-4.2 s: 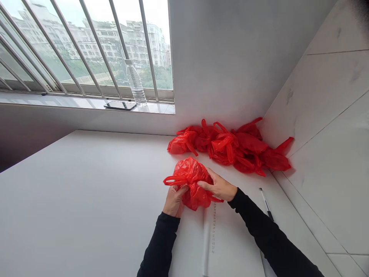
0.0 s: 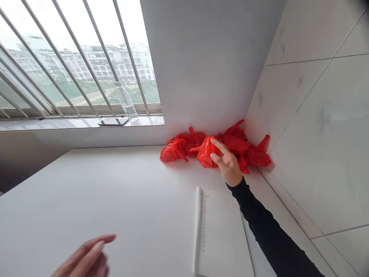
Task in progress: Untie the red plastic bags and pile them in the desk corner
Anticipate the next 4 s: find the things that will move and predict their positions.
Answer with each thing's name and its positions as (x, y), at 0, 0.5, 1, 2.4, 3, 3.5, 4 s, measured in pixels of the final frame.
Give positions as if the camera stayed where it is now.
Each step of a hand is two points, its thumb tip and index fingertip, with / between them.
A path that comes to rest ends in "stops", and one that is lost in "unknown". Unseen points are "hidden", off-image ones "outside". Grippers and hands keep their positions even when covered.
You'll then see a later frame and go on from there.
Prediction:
knotted red plastic bag: (208, 152) (170, 219) (178, 223) (158, 236) (160, 226) (159, 222) (161, 225)
right hand: (213, 155)/(211, 140) (187, 186)/(184, 196) (176, 198)/(175, 198) (171, 213)/(170, 216) (172, 218)/(171, 208) (174, 212)/(169, 201) (174, 213)/(170, 197)

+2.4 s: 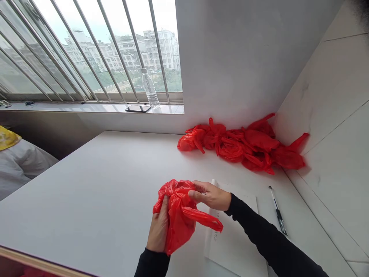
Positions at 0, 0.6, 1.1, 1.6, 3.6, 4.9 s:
knotted red plastic bag: (178, 212) (180, 204) (179, 201) (179, 203) (91, 267) hidden
left hand: (174, 197)/(179, 197) (173, 198)/(174, 190) (184, 203)/(174, 187) (180, 205)/(177, 195) (106, 227)/(103, 212) unknown
right hand: (189, 195)/(186, 197) (189, 199)/(187, 191) (191, 195)/(185, 184) (190, 195)/(186, 181) (187, 243)/(179, 223) (199, 183)/(195, 181)

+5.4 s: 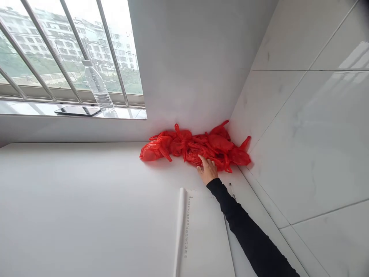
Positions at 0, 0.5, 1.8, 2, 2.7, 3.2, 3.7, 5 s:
knotted red plastic bag: (197, 158) (196, 156) (171, 241) (167, 242) (163, 245) (161, 233) (150, 228) (140, 239)
right hand: (200, 167)/(199, 158) (201, 165)/(199, 165) (163, 206)/(159, 198) (162, 206)/(159, 203) unknown

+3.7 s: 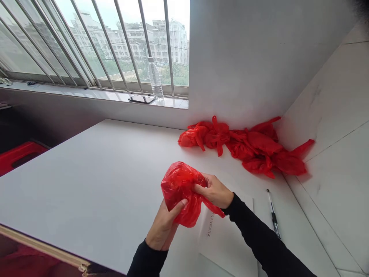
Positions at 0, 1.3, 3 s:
knotted red plastic bag: (183, 193) (175, 199) (162, 249)
left hand: (186, 197)/(186, 184) (166, 197)/(168, 186) (135, 220)/(163, 216)
right hand: (190, 187)/(187, 186) (187, 195)/(188, 198) (175, 254)/(161, 232)

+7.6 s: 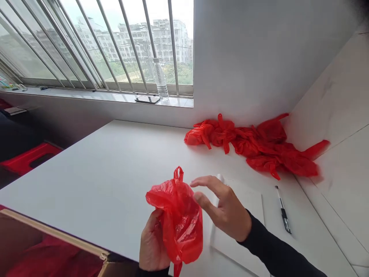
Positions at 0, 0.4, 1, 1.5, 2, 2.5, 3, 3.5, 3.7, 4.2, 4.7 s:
knotted red plastic bag: (179, 221) (184, 230) (192, 228) (183, 217) (182, 219) (178, 208) (179, 209) (180, 210) (182, 216) (183, 216) (180, 215)
right hand: (193, 201)/(188, 190) (191, 195)/(187, 199) (194, 190)/(202, 202) (188, 211)/(186, 205) (188, 212)/(183, 195) (188, 207)/(184, 190) (189, 199)/(191, 180) (190, 198)/(186, 190) (191, 195)/(187, 197) (191, 197)/(188, 195) (192, 195)/(187, 191)

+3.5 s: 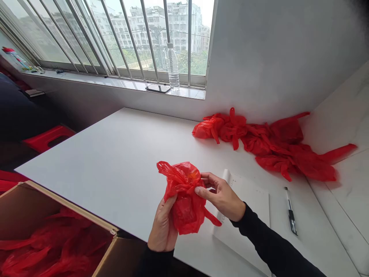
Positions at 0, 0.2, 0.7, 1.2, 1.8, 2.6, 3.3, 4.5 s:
knotted red plastic bag: (186, 197) (187, 203) (189, 203) (186, 202) (182, 196) (180, 196) (176, 198) (180, 201)
left hand: (177, 192)/(180, 183) (181, 195)/(182, 185) (186, 197)/(187, 190) (184, 197)/(184, 186) (184, 201)/(182, 190) (187, 204)/(183, 191) (176, 199)/(173, 185) (154, 183)/(161, 182)
right hand: (196, 187)/(193, 180) (198, 184)/(193, 186) (198, 186)/(194, 184) (199, 184)/(194, 180) (196, 190)/(190, 181) (195, 200)/(191, 177) (191, 205)/(188, 188) (197, 190)/(194, 191)

